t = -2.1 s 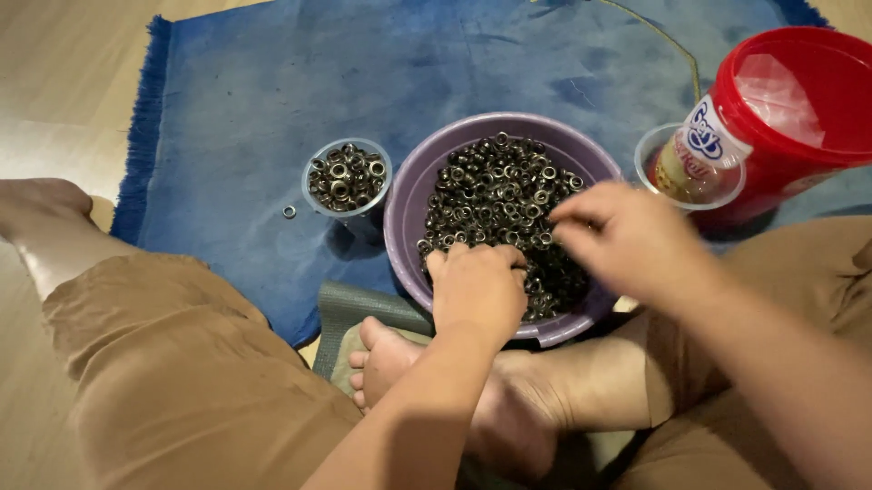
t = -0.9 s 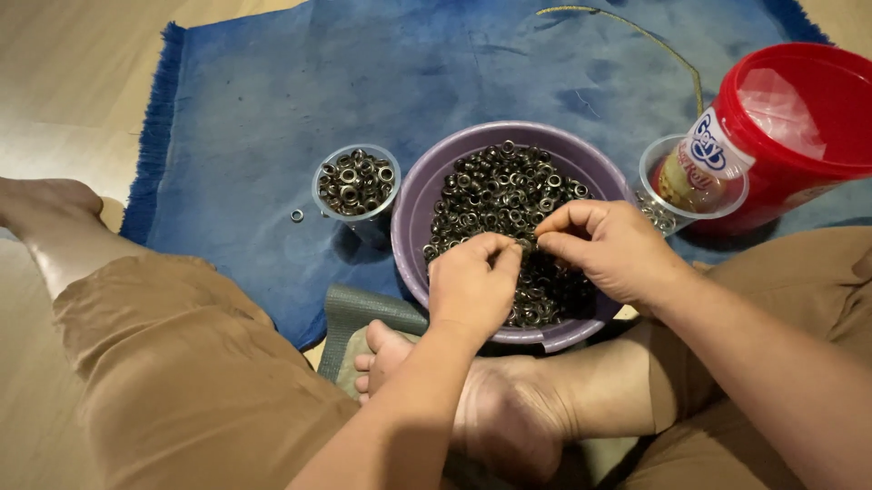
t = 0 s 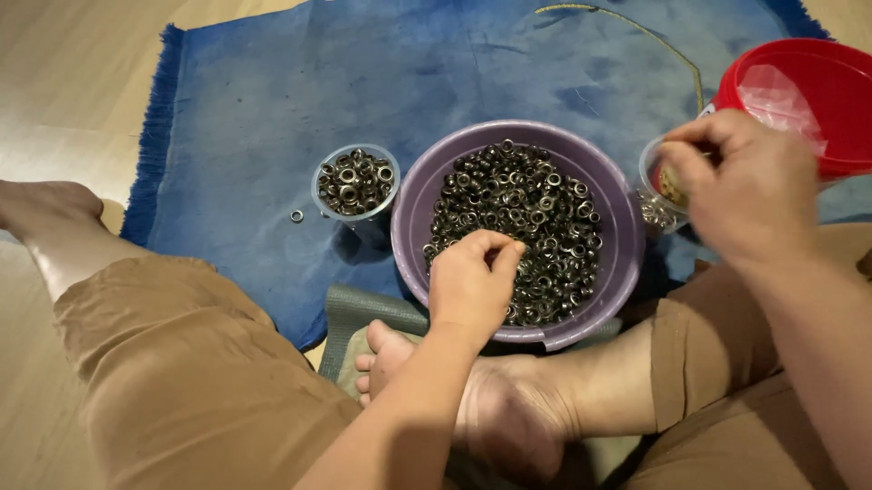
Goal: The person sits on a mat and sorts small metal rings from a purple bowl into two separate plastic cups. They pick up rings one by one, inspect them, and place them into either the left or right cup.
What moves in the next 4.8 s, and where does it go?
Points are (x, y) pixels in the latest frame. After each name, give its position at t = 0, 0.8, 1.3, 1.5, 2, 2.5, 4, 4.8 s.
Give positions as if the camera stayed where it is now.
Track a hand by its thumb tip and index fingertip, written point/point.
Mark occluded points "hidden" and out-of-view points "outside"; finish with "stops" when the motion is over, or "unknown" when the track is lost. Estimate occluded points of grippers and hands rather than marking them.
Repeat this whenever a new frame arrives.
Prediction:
small metal ring: hidden hidden hidden (537, 235) (532, 232) (529, 235) (523, 254) (520, 263)
left hand: (517, 244)/(517, 252) (368, 177)/(362, 157) (515, 220)/(520, 192) (536, 240)/(541, 218) (538, 243)/(530, 226) (532, 242)/(528, 229) (527, 254)/(524, 260) (521, 256)/(525, 259)
right hand: (666, 146)/(665, 145) (678, 144)/(685, 146) (542, 208)/(520, 208) (533, 230)/(531, 226) (538, 229)/(536, 218) (535, 235)/(531, 222) (527, 269)/(519, 257) (524, 277)/(525, 259)

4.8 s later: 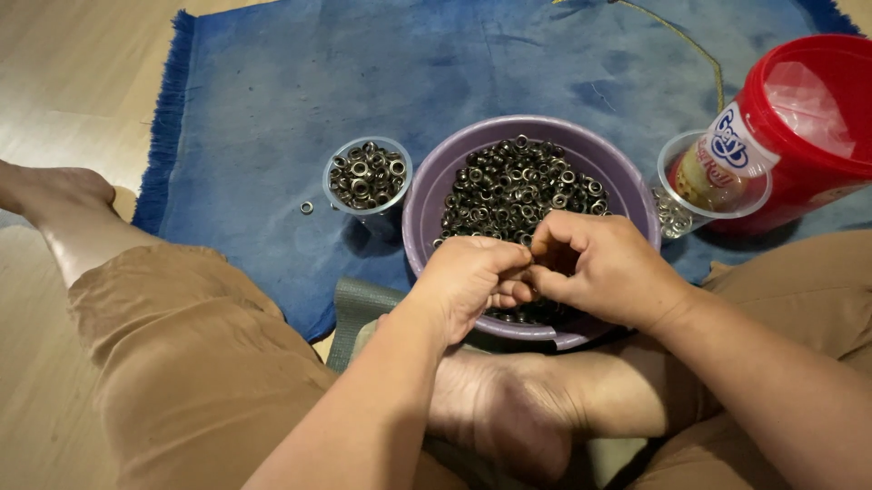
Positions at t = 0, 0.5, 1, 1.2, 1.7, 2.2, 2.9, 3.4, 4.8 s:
small metal ring: (530, 261) hidden hidden hidden hidden (551, 215) (711, 152) hidden hidden
left hand: (530, 255)/(534, 257) (544, 278)/(537, 278) (530, 263)/(530, 258) (532, 266)/(528, 265) (534, 262)/(530, 264) (509, 234)/(507, 220) (468, 189)/(477, 177) (534, 267)/(527, 271) (527, 248)/(526, 237)
right hand: (534, 276)/(535, 258) (536, 294)/(546, 284) (532, 276)/(532, 266) (532, 275)/(527, 267) (533, 271)/(541, 268) (562, 219)/(549, 206) (715, 139)/(717, 130) (608, 194)/(597, 189) (526, 259)/(522, 238)

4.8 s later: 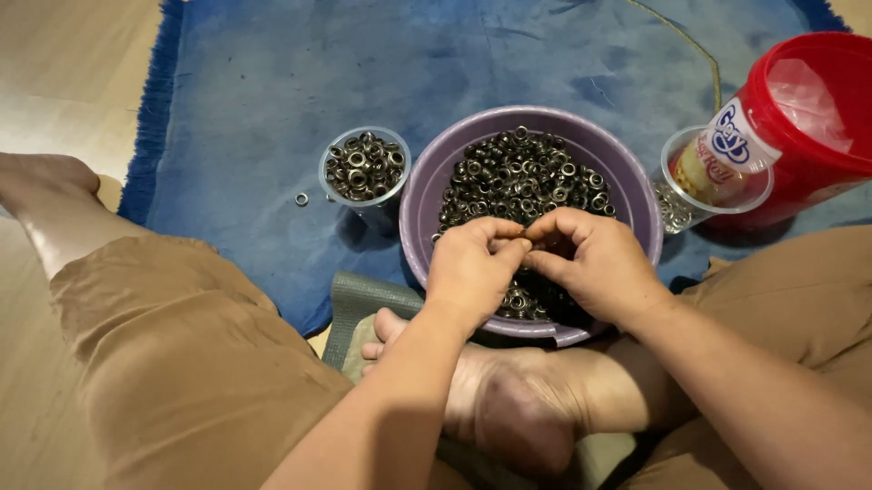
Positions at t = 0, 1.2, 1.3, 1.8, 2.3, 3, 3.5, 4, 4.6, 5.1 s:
small metal ring: hidden hidden hidden hidden hidden hidden (523, 256) (531, 236) (531, 241) (529, 234)
left hand: (524, 244)/(523, 232) (528, 239)/(521, 239) (531, 245)/(518, 239) (526, 247)/(526, 234) (521, 247)/(527, 242) (534, 283)/(522, 259) (517, 242)/(526, 247) (528, 238)/(527, 227) (521, 239)/(526, 237) (511, 232)/(517, 228)
right hand: (523, 255)/(518, 233) (522, 258)/(514, 225) (517, 260)/(509, 229) (537, 236)/(527, 224) (538, 247)/(528, 233) (700, 155)/(696, 150) (614, 179)/(606, 173) (539, 240)/(530, 227) stops

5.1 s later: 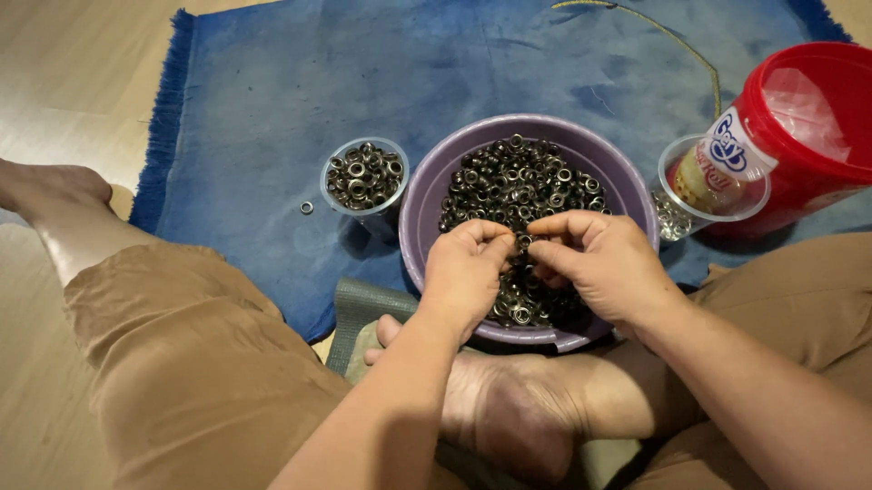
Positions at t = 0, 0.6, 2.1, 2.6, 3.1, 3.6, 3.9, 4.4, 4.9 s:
left hand: (507, 239)/(514, 235) (520, 239)/(522, 235) (520, 241)/(527, 232) (515, 237)/(517, 235) (394, 184)/(397, 179) (523, 241)/(511, 220) (531, 278)/(521, 264) (527, 239)/(533, 234) (533, 249)/(539, 255)
right hand: (531, 250)/(527, 231) (512, 255)/(514, 227) (530, 251)/(525, 242) (509, 264)/(519, 254) (680, 151)/(682, 158) (723, 161)/(731, 155) (565, 262)/(557, 235) (553, 245)/(551, 225) (536, 258)/(533, 238)

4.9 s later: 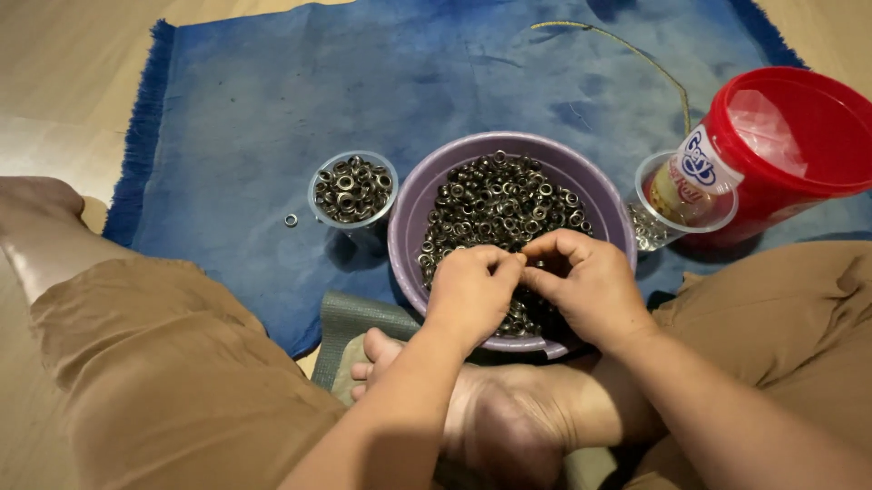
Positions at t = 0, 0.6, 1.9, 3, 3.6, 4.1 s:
left hand: (517, 259)/(523, 266) (506, 268)/(519, 260) (517, 269)/(523, 272) (412, 192)/(421, 190) (528, 271)/(523, 265) (468, 212)/(470, 224)
right hand: (521, 268)/(518, 248) (524, 270)/(525, 252) (518, 279)/(519, 261) (498, 301)/(493, 294) (524, 250)/(522, 258) (529, 265)/(535, 248)

